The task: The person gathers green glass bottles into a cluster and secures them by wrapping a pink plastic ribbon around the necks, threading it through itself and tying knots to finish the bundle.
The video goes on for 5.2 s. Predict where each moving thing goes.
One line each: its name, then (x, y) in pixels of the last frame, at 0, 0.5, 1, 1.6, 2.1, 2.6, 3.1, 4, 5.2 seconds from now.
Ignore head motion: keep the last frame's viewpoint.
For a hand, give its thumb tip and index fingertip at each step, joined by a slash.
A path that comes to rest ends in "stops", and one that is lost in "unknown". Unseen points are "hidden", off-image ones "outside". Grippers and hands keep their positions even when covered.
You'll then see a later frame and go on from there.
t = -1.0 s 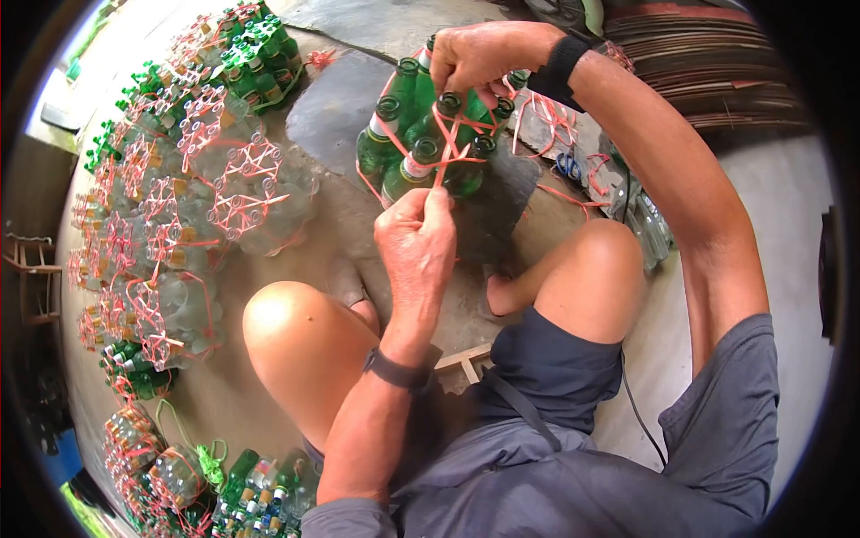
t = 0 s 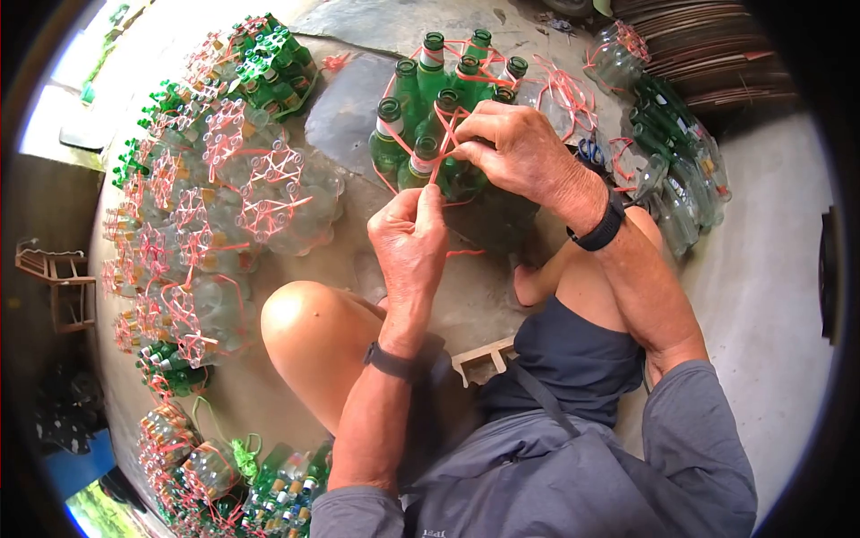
bundle of green glass bottles: (443, 118) (443, 111) (452, 110) (442, 116) (442, 116) (455, 110) (461, 108) (462, 107) (444, 116)
pink plastic ribbon: (442, 152) (447, 144) (446, 134) (442, 135) (459, 136) (489, 123) (491, 130) (486, 137) (448, 154)
left hand: (434, 186)/(440, 200) (439, 171)/(430, 188) (429, 112)/(412, 122) (408, 130)/(396, 137) (426, 145)/(414, 158) (469, 150)/(468, 162) (468, 155)/(466, 148) (461, 171)/(459, 161) (451, 151)/(451, 160)
right hand: (462, 152)/(466, 141) (462, 147)/(462, 140) (461, 150)/(466, 143) (463, 153)/(463, 145) (487, 142)/(482, 136) (515, 126)/(502, 124) (512, 128)/(496, 124) (513, 135)/(494, 121) (481, 147)/(458, 157)

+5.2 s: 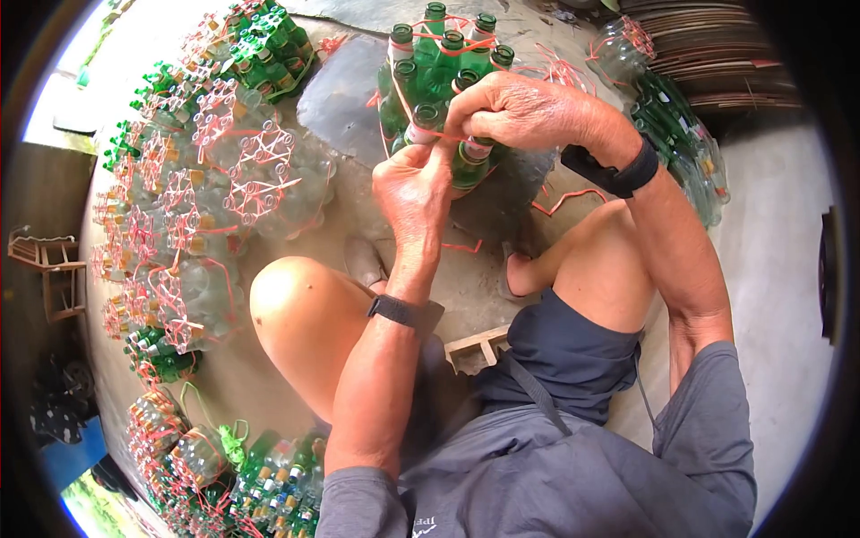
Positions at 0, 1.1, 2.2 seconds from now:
pink plastic ribbon: (443, 136) (442, 132) (457, 124)
right hand: (479, 129)/(455, 140) (485, 114)/(482, 112) (487, 96)/(503, 74)

